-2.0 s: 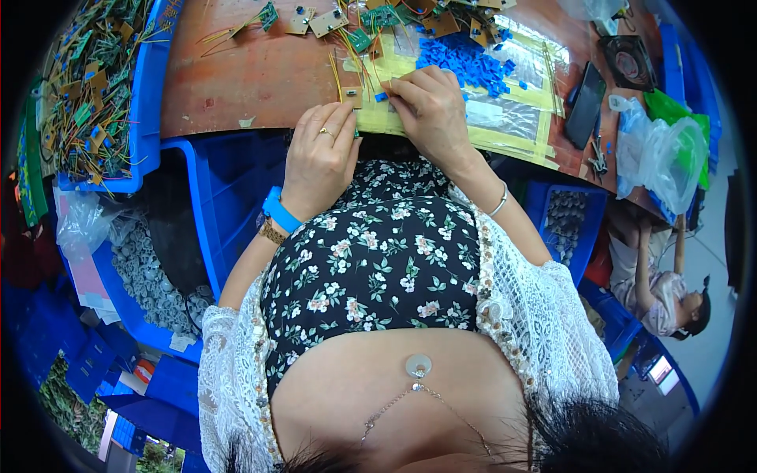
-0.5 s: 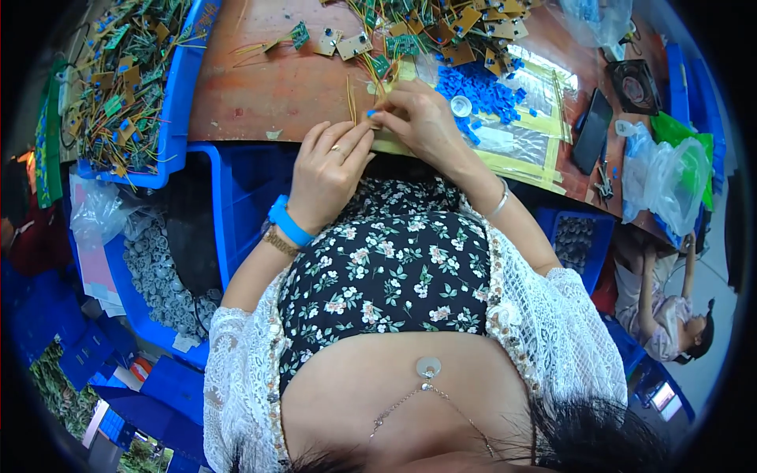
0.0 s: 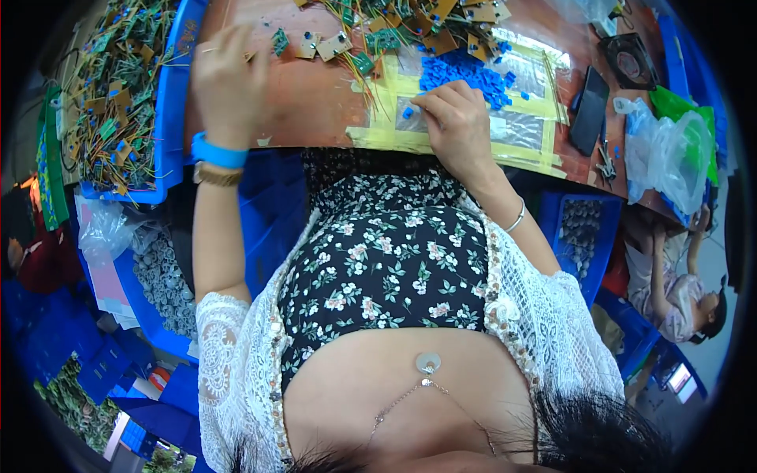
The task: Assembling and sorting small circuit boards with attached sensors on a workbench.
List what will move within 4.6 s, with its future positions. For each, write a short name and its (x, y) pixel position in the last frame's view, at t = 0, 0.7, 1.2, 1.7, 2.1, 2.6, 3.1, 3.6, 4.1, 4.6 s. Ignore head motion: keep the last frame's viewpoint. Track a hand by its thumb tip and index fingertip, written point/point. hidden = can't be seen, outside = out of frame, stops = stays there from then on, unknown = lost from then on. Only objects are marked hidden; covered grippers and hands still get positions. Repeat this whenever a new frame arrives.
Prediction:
wired tan and green circuit board pair: (252, 56) (344, 107) (352, 120) (351, 121) (350, 121) (348, 121) hidden hidden hidden hidden
wired circuit board pair with blue cap: (305, 45) (305, 45) (305, 45) (305, 45) (305, 45) (305, 45) (305, 45) (292, 60) (273, 43) (278, 59)
wired tan and green circuit board pair: (334, 46) (334, 46) (334, 46) (334, 46) (334, 46) (334, 46) (334, 46) (372, 72) (363, 81) (296, 86)
small blue plastic cap: (408, 112) (395, 115) (393, 117) (353, 121) (351, 120) (349, 119) hidden hidden hidden hidden
left hand: (261, 41)/(245, 20) (335, 142)/(349, 125) (355, 160)/(368, 145) (353, 163)/(368, 146) (357, 165)/(370, 144) (345, 157)/(359, 142) (283, 50)/(277, 22) (305, 64)/(292, 46) (281, 44)/(268, 24) (287, 64)/(272, 46)
right hand: (425, 111)/(420, 103) (400, 118)/(403, 112) (408, 119)/(407, 110) (361, 123)/(366, 116) (352, 118)/(360, 114) (359, 118)/(364, 113) (425, 75)/(430, 63) (398, 84)/(399, 75) (383, 96)/(388, 89) (339, 85)/(344, 77)

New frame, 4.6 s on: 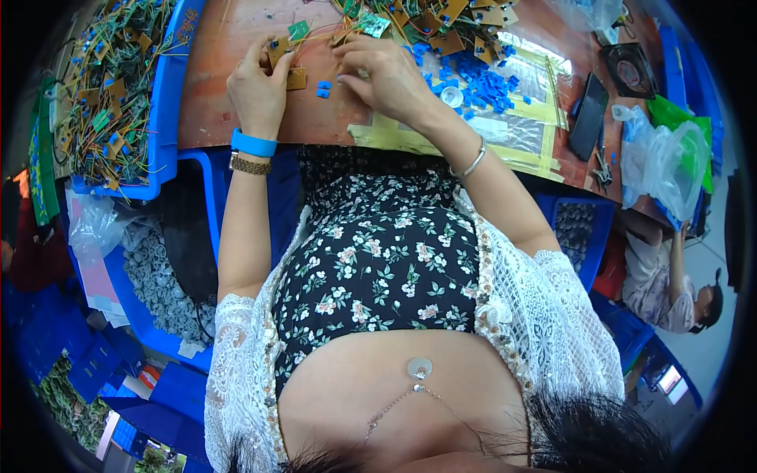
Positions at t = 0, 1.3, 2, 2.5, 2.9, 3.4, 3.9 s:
wired circuit board pair with blue cap: (279, 51) (255, 75) stops
wired tan and green circuit board pair: (296, 79) (339, 104) (289, 113) (264, 99) (212, 94) (340, 107) (347, 100)
small blue plastic cap: (324, 85) (364, 103) (362, 103) (361, 103) (365, 99) (352, 103) (347, 94)
left hand: (288, 56)/(273, 37) (336, 140)/(344, 126) (287, 114)/(291, 99) (257, 96)/(255, 85) (219, 103)/(215, 81) (343, 143)/(343, 127) (358, 142)/(352, 128)
right hand: (341, 79)/(346, 71) (372, 108)/(372, 99) (369, 105)/(374, 101) (367, 107)/(373, 101) (371, 103)/(375, 98) (361, 107)/(363, 100) (356, 92)/(358, 89)

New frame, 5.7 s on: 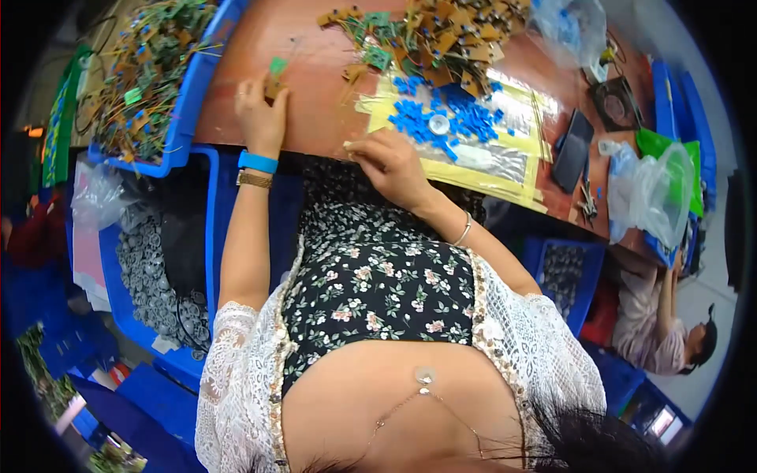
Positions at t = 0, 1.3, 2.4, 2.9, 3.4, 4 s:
small tan circuit board with wires: (354, 73) (366, 137) (362, 135) (361, 133) hidden hidden
wired tan and green circuit board pair: hidden (354, 73) (354, 73) (354, 73) (354, 73) (331, 93)
left hand: (285, 86)/(270, 71) (360, 171)/(371, 144) (365, 170)/(369, 147) (359, 165)/(369, 143) (294, 67)/(304, 42) (329, 98)/(328, 86)
right hand: (360, 156)/(357, 151) (392, 137)/(390, 132) (366, 133)/(372, 128) (368, 131)/(374, 128) (405, 104)/(395, 92) (403, 114)/(406, 110)

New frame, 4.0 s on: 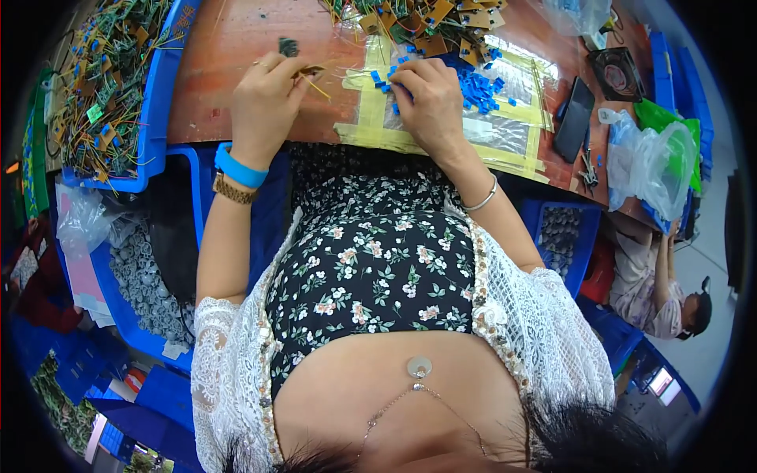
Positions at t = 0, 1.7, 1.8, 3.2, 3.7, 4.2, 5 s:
wired tan and green circuit board pair: (310, 72) (341, 97) (341, 97) (337, 95) hidden hidden hidden
left hand: (308, 77)/(306, 64) (348, 126)/(345, 105) (348, 126)/(345, 105) (337, 130)/(339, 106) outside (304, 36)/(306, 17) (314, 95)/(323, 77)
right hand: (392, 86)/(396, 81) (365, 111)/(369, 102) (366, 111)/(370, 103) (342, 94)/(352, 91) (398, 88)/(388, 68) (389, 96)/(381, 78) (363, 97)/(367, 91)

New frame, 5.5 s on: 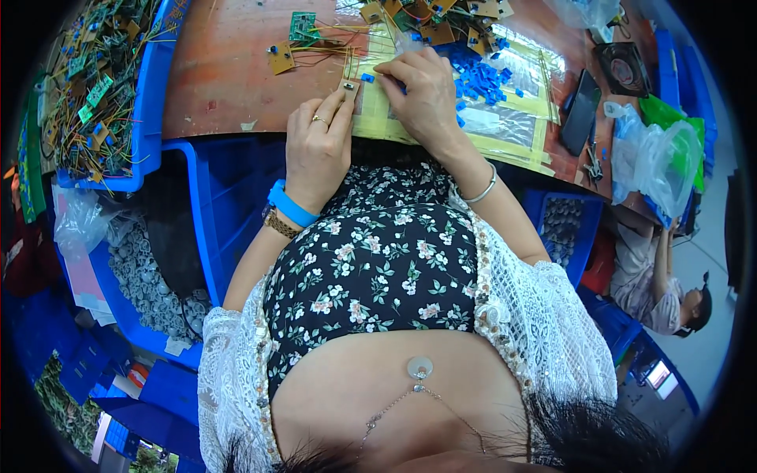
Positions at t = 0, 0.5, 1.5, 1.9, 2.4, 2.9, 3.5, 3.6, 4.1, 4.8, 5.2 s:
wired tan and green circuit board pair: (304, 34) (304, 34) (304, 34) (304, 34) (339, 90) (297, 91) (331, 81) (328, 82) (326, 82) (328, 81) hidden
small blue plastic cap: hidden hidden hidden hidden (375, 79) (375, 83) (375, 83) (375, 84) (326, 76) hidden hidden
left hand: (348, 123)/(355, 96) (352, 130)/(356, 99) (174, 26)/(141, 8) (314, 23)/(303, 1) (333, 116)/(344, 104) (319, 106)/(325, 97) (348, 125)/(353, 111) (347, 123)/(351, 105) (345, 119)/(349, 98) (343, 122)/(348, 100) (169, 25)/(147, 4)
right hand: (381, 78)/(382, 71) (353, 86)/(361, 80) (408, 69)/(406, 58) (383, 70)/(388, 65) (381, 85)/(387, 75) (382, 88)/(388, 79) (384, 90)/(386, 80) (382, 89)/(384, 80) (335, 77)/(342, 69) (335, 76)/(343, 73) (402, 50)/(403, 41)

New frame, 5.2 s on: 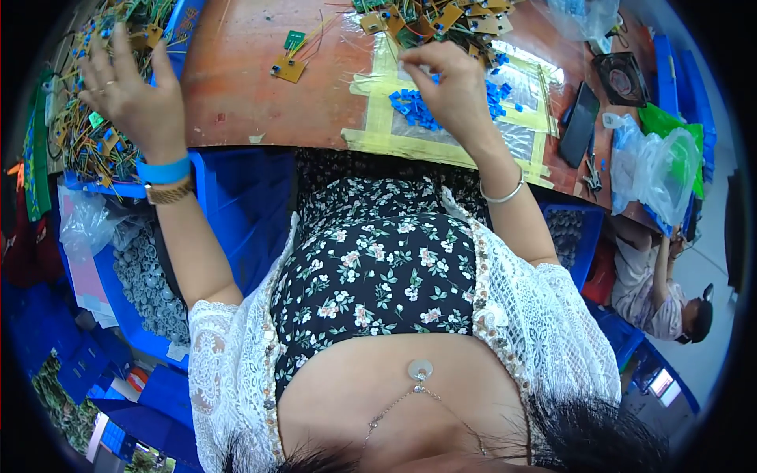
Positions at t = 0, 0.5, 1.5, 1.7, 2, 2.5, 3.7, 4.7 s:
wired circuit board pair with blue cap: (287, 69) (296, 80) (328, 97) (333, 97) (335, 98) (335, 95) (333, 95) hidden
left hand: (178, 40)/(156, 18) (306, 76)/(297, 66) (327, 113)/(328, 95) (334, 113)/(332, 98) (334, 111)/(331, 99) (334, 106)/(332, 97) (335, 108)/(331, 100) (127, 2)/outside
right hand: (405, 68)/(406, 59) (383, 92)/(383, 84) (397, 93)/(391, 87) (396, 99)/(393, 93) (377, 104)/(380, 97) (374, 99)/(383, 93) (345, 93)/(351, 89) (361, 133)/(354, 107)

